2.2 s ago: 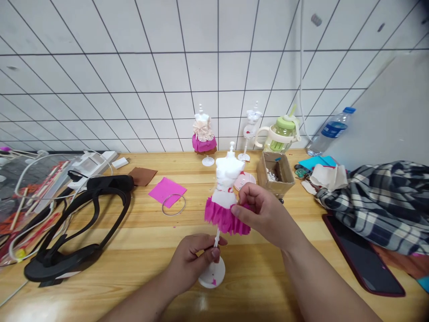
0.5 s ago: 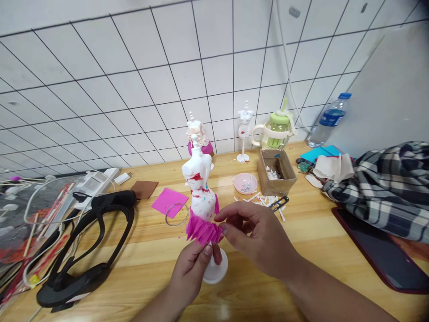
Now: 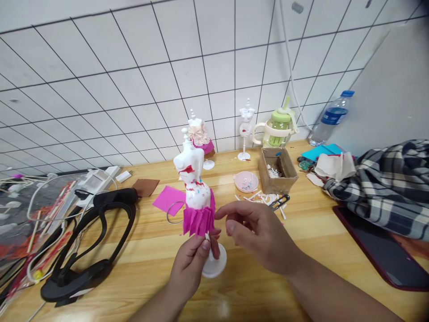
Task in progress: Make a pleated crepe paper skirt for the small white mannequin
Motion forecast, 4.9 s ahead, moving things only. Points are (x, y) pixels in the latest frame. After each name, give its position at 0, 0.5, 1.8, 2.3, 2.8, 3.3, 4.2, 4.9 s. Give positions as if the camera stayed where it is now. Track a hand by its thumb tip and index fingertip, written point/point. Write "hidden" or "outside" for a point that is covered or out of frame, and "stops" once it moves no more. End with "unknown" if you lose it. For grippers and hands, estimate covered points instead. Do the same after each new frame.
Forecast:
small white mannequin with pink pleated skirt: (199, 207) (205, 212) (206, 216) (205, 219) (207, 220) (206, 197) (219, 207) (209, 199)
left hand: (211, 241)/(218, 255) (214, 245)/(222, 259) (214, 247)/(220, 250) (213, 250)/(217, 255) (210, 251)/(214, 266) (214, 234)/(218, 234) (223, 244)/(222, 244) (212, 230)/(211, 231)
right hand: (228, 227)/(212, 221) (221, 217)/(215, 214) (229, 222)/(227, 222) (226, 215)/(225, 217) (223, 224)/(233, 217) (228, 197)/(235, 202) (220, 210)/(230, 215) (224, 215)/(225, 216)

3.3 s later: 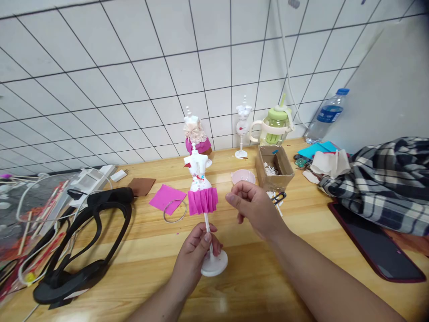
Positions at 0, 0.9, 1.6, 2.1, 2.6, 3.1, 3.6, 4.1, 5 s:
small white mannequin with pink pleated skirt: (202, 196) (215, 205) (206, 198) (194, 199) (197, 201) (193, 200) (182, 205) (183, 206) (186, 207)
left hand: (210, 233)/(214, 232) (220, 242)/(218, 242) (208, 229)/(207, 230) (210, 233)/(205, 233) (212, 234)/(208, 235) (209, 235)/(205, 234) (207, 235)/(204, 229) (207, 234)/(203, 232) (210, 234)/(205, 233)
right hand: (224, 195)/(231, 200) (216, 208)/(226, 214) (220, 214)/(221, 214) (215, 215)/(218, 211) (219, 213)/(220, 216) (213, 221)/(214, 223) (209, 220)/(213, 237) (208, 226)/(209, 231) (208, 223)/(208, 218)

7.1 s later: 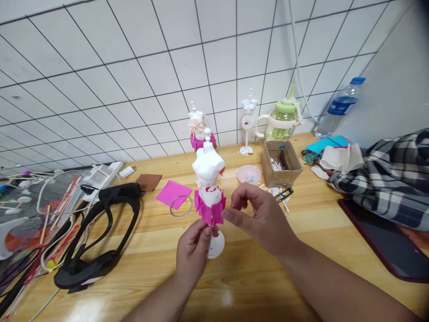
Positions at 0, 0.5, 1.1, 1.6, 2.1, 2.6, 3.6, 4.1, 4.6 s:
small white mannequin with pink pleated skirt: (210, 201) (216, 202) (209, 200) (213, 206) (210, 208) (205, 206) (203, 204) (207, 212) (213, 203)
left hand: (211, 228)/(216, 232) (216, 232)/(218, 232) (211, 230)/(219, 228) (214, 246)/(223, 245) (216, 248)/(223, 253) (214, 241)/(219, 244) (205, 229)/(211, 238) (207, 235)/(211, 246) (208, 226)/(214, 237)
right hand: (221, 211)/(233, 211) (223, 209)/(235, 212) (229, 204)/(235, 201) (228, 208)/(234, 208) (227, 210)/(234, 210) (228, 209)/(227, 209) (226, 211)/(228, 212) (224, 212)/(229, 216) (228, 199)/(232, 204)

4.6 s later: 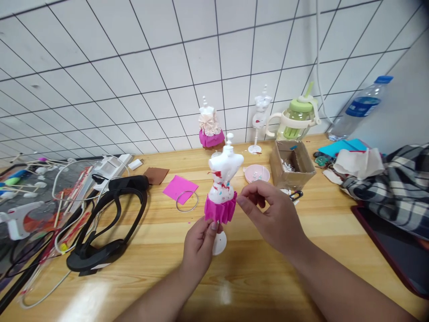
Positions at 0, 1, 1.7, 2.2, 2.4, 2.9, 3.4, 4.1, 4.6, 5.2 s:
small white mannequin with pink pleated skirt: (221, 200) (216, 198) (200, 197) (207, 198) (208, 199) (220, 200) (211, 191) (195, 198) (198, 199) (211, 198)
left hand: (215, 223)/(220, 234) (224, 230)/(219, 231) (219, 228)/(215, 230) (221, 228)/(217, 227) (221, 229)/(218, 225) (222, 228)/(220, 227) (220, 222)/(216, 221) (218, 218)/(215, 218) (219, 219)/(216, 222) (223, 222)/(220, 219)
right hand: (239, 197)/(242, 203) (235, 203)/(234, 203) (223, 221)/(221, 213) (225, 217)/(225, 214) (228, 215)/(228, 216) (238, 202)/(236, 200) (241, 195)/(242, 199) (219, 212)/(226, 227) (219, 214)/(222, 217) (232, 204)/(231, 201)

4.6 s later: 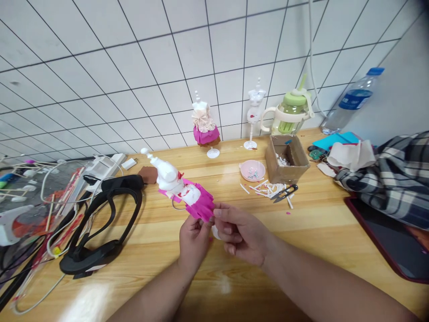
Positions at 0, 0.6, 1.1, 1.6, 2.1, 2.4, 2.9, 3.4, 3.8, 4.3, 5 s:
small white mannequin with pink pleated skirt: (193, 197) (206, 195) (201, 194) (198, 194) (201, 190) (204, 191) (207, 190) (197, 189) (187, 189) (201, 181) (210, 183)
black thread snips: (286, 192) (286, 192) (286, 192) (286, 192) (286, 192) (286, 192) (286, 192) (286, 192) (274, 198) (265, 207) (243, 229)
left hand: (214, 216)/(212, 219) (219, 219)/(216, 215) (217, 218)/(218, 216) (213, 220)/(218, 216) (212, 220)/(216, 220) (215, 222)/(218, 219) (216, 223)/(219, 220) (216, 218)/(212, 217) (213, 208)/(209, 207) (215, 208)/(213, 207) (226, 207)/(229, 203)
right hand: (213, 211)/(217, 213) (226, 200)/(226, 197) (228, 201)/(222, 201) (228, 198)/(223, 196) (214, 210)/(217, 212) (216, 204)/(222, 206) (222, 198)/(234, 206) (212, 213)/(212, 212) (283, 199)/(269, 195) (287, 189)/(282, 186) (242, 212)/(230, 231)

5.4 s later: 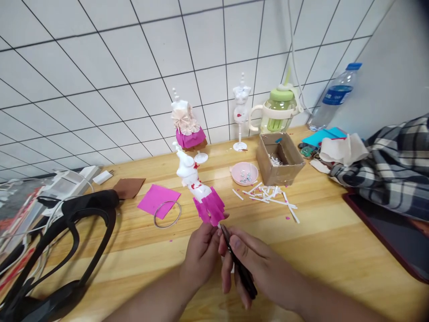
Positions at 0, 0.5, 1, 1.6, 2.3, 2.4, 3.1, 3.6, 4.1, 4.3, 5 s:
small white mannequin with pink pleated skirt: (204, 197) (205, 201) (203, 203) (203, 202) (203, 203) (203, 203) (204, 203) (200, 200) (204, 204) (213, 206) (225, 214)
black thread snips: (238, 263) (238, 268) (238, 271) (239, 269) (238, 270) (238, 271) (238, 268) (254, 219) (243, 217) (256, 223) (256, 223)
left hand: (221, 230)/(227, 219) (224, 235)/(230, 232) (227, 239)/(229, 226) (226, 238)/(227, 229) (227, 241)/(229, 229) (227, 240)/(229, 229) (229, 236)/(230, 230) (225, 228)/(226, 222) (226, 232)/(229, 227) (231, 238)/(232, 233) (234, 250)/(240, 246)
right hand: (229, 237)/(217, 254) (227, 242)/(221, 261) (229, 242)/(226, 263) (230, 242)/(224, 260) (229, 243)/(228, 264) (230, 241)/(228, 264) (230, 241)/(227, 262) (239, 223)/(239, 212) (245, 219)/(239, 207) (247, 231)/(242, 214) (255, 219)/(257, 224)

